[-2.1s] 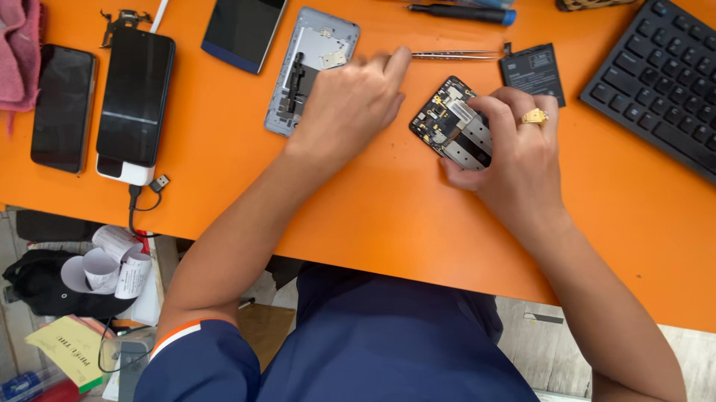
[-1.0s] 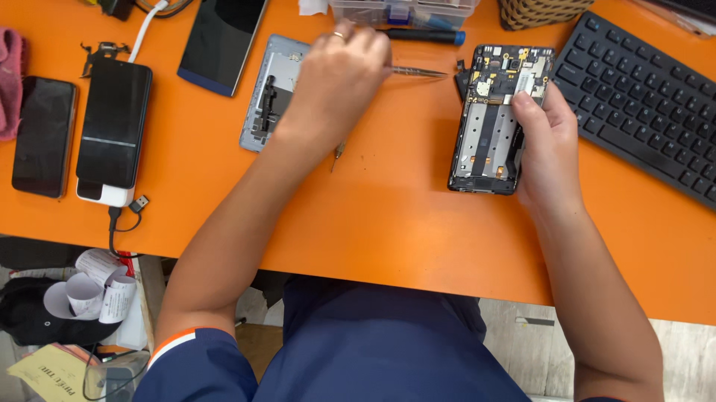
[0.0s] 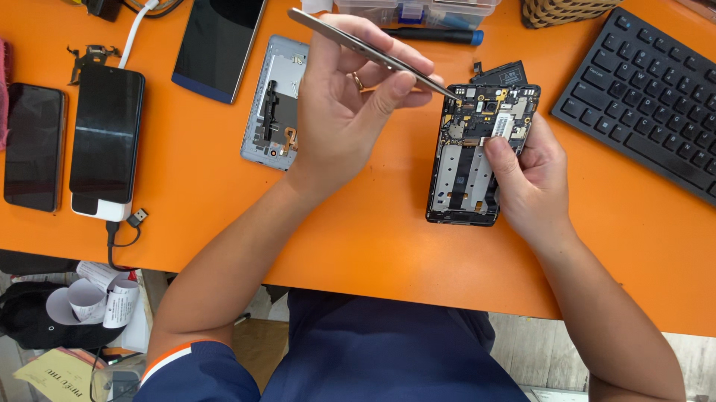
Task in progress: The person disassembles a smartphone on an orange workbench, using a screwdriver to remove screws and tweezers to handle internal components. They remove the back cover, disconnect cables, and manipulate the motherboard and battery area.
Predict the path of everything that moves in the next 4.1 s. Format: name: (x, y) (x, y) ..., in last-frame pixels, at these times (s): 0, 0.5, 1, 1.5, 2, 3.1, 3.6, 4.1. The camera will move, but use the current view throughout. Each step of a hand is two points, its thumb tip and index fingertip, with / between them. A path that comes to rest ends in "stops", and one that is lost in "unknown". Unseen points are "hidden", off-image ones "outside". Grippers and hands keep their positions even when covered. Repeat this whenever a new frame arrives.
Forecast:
silver metal tweezers: (375, 54) (384, 65) (382, 66) (383, 63) (382, 58) (377, 68) (383, 69) (385, 68)
left hand: (408, 76)/(386, 51) (418, 88)/(393, 63) (417, 86)/(389, 63) (416, 84)/(390, 63) (413, 76)/(389, 58) (412, 86)/(385, 63) (415, 86)/(386, 65) (409, 80)/(384, 64)

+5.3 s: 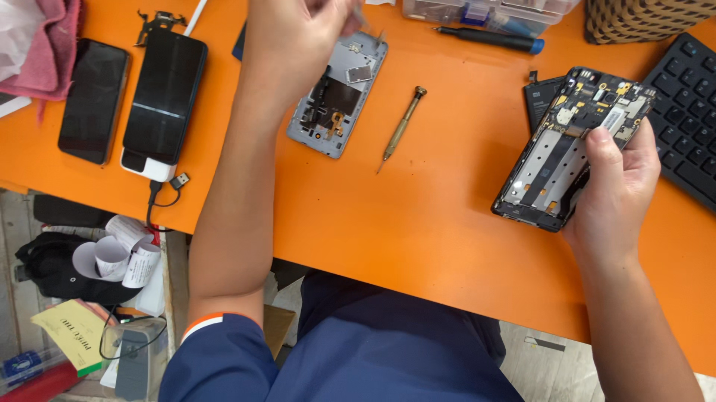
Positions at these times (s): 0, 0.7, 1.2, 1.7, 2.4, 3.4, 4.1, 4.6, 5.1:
opened smartphone chassis with motherboard: (571, 147) (515, 159) (514, 161) (514, 151) (484, 178) (491, 192) (489, 189) stops
silver metal tweezers: hidden (344, 29) (322, 32) (366, 43) (462, 68) (459, 75) (463, 72) stops
left hand: (341, 1)/(342, 14) (337, 19)/(335, 32) (310, 13)/(300, 29) unknown
right hand: (596, 131)/(596, 108) (533, 142)/(528, 122) (531, 145)/(526, 124) (522, 151)/(526, 114) (492, 177)/(480, 141) (502, 184)/(475, 151) (499, 185)/(488, 131) stops

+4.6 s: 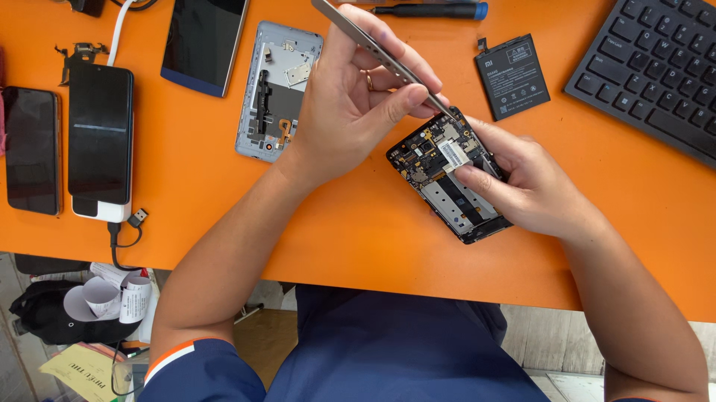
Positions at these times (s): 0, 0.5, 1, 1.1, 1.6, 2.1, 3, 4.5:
opened smartphone chassis with motherboard: (450, 174) (448, 172) (445, 175) (444, 175) (444, 177) (442, 175) (452, 177) (465, 150)
silver metal tweezers: (384, 57) (388, 60) (388, 55) (387, 54) (389, 58) (388, 58) (382, 55) (442, 68)
left hand: (425, 89)/(394, 56) (430, 92)/(397, 60) (427, 89)/(395, 58) (427, 88)/(395, 58) (428, 89)/(395, 61) (427, 87)/(395, 61) (414, 73)/(384, 51) (438, 102)/(432, 97)
right hand: (456, 171)/(439, 116) (455, 170)/(441, 114) (452, 172)/(434, 120) (452, 172)/(435, 121) (449, 174)/(433, 123) (449, 172)/(433, 125) (459, 162)/(445, 145) (480, 129)/(478, 105)

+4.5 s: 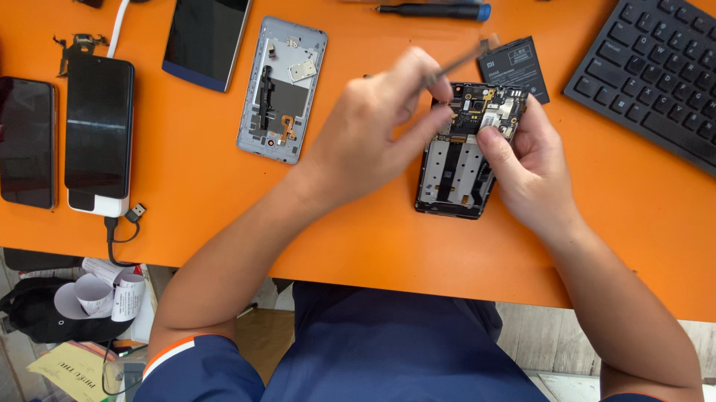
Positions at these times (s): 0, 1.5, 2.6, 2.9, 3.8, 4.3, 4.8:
opened smartphone chassis with motherboard: (468, 150) (457, 157) (476, 151) (470, 153) (444, 155) (437, 147) (433, 138)
silver metal tweezers: (450, 67) (451, 80) (361, 32) (341, 26) (233, 41) (237, 57) (241, 73)
small square camera module: hidden hidden (363, 55) (346, 52) stops
left hand: (445, 101)/(439, 95) (442, 112)/(434, 105) (344, 54)/(357, 51) (331, 44)/(341, 48) (229, 72)/(209, 79) (246, 71)/(231, 60) (326, 50)/(317, 47)
right hand: (483, 129)/(481, 105) (475, 139)/(470, 105) (487, 125)/(485, 71) (472, 129)/(478, 71) (430, 156)/(446, 77) (419, 165)/(435, 87) (420, 161)/(430, 89)

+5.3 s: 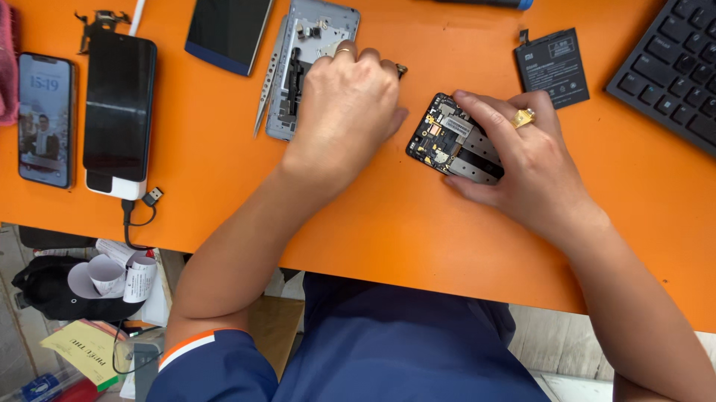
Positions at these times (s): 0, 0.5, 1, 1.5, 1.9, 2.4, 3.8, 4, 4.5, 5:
opened smartphone chassis with motherboard: (464, 147) (465, 146) (471, 143) (470, 142) (466, 147) (454, 141) (450, 150) (450, 151) (449, 153) (455, 153)
small brass screwdriver: (399, 71) (409, 17) (426, 80) (412, 44) (413, 39) (415, 51) (398, 61) (401, 63) (418, 75) (424, 77)
left hand: (393, 107)/(374, 92) (400, 48)/(403, 27) (430, 123)/(428, 69) (420, 86)/(410, 24) (418, 79)/(402, 22) (426, 77)/(423, 27) (393, 101)/(402, 98) (399, 99)/(391, 107) (420, 123)/(412, 105) (419, 121)/(427, 104)
right hand: (450, 174)/(461, 96) (460, 179)/(469, 112) (465, 174)/(484, 110) (468, 179)/(500, 97) (464, 180)/(482, 111) (466, 129)/(475, 118) (471, 113)/(462, 119) (472, 112)/(464, 119) (459, 113)/(454, 116) (480, 113)/(458, 118)

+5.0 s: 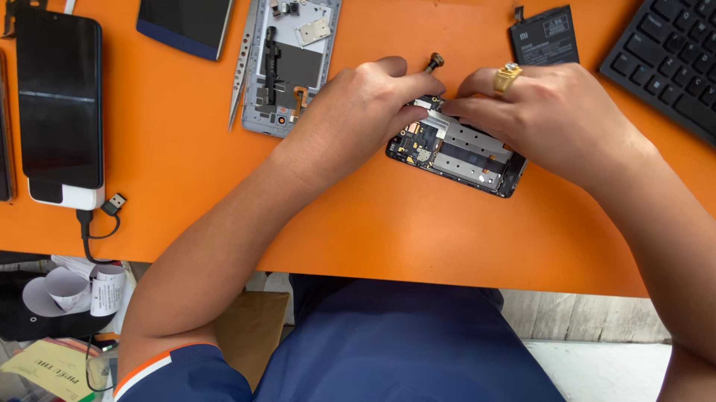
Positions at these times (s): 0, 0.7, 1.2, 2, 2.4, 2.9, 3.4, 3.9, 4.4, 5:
opened smartphone chassis with motherboard: (459, 146) (460, 144) (458, 144) (445, 147) (439, 148) (427, 147) (424, 145) (436, 153) (432, 146) (435, 147)
small brass screwdriver: (432, 66) (428, 66) (427, 67) (420, 68) (419, 67) (418, 67) (417, 67) (419, 66) (425, 61) (438, 40)
left hand: (421, 113)/(430, 94) (418, 110)/(428, 99) (415, 111)/(427, 101) (417, 114)/(421, 99) (419, 111)/(417, 100) (412, 110)/(416, 99) (410, 110)/(418, 98) (410, 106)/(421, 98) (404, 103)/(430, 77) (419, 51)/(415, 35)
right hand: (483, 102)/(460, 108) (545, 118)/(544, 123) (589, 139)/(591, 146) (437, 131)/(441, 136) (415, 127)/(435, 125) (419, 132)/(433, 124) (429, 138)/(437, 130) (421, 125)/(438, 123) (426, 173)/(433, 128) (436, 175)/(441, 129)

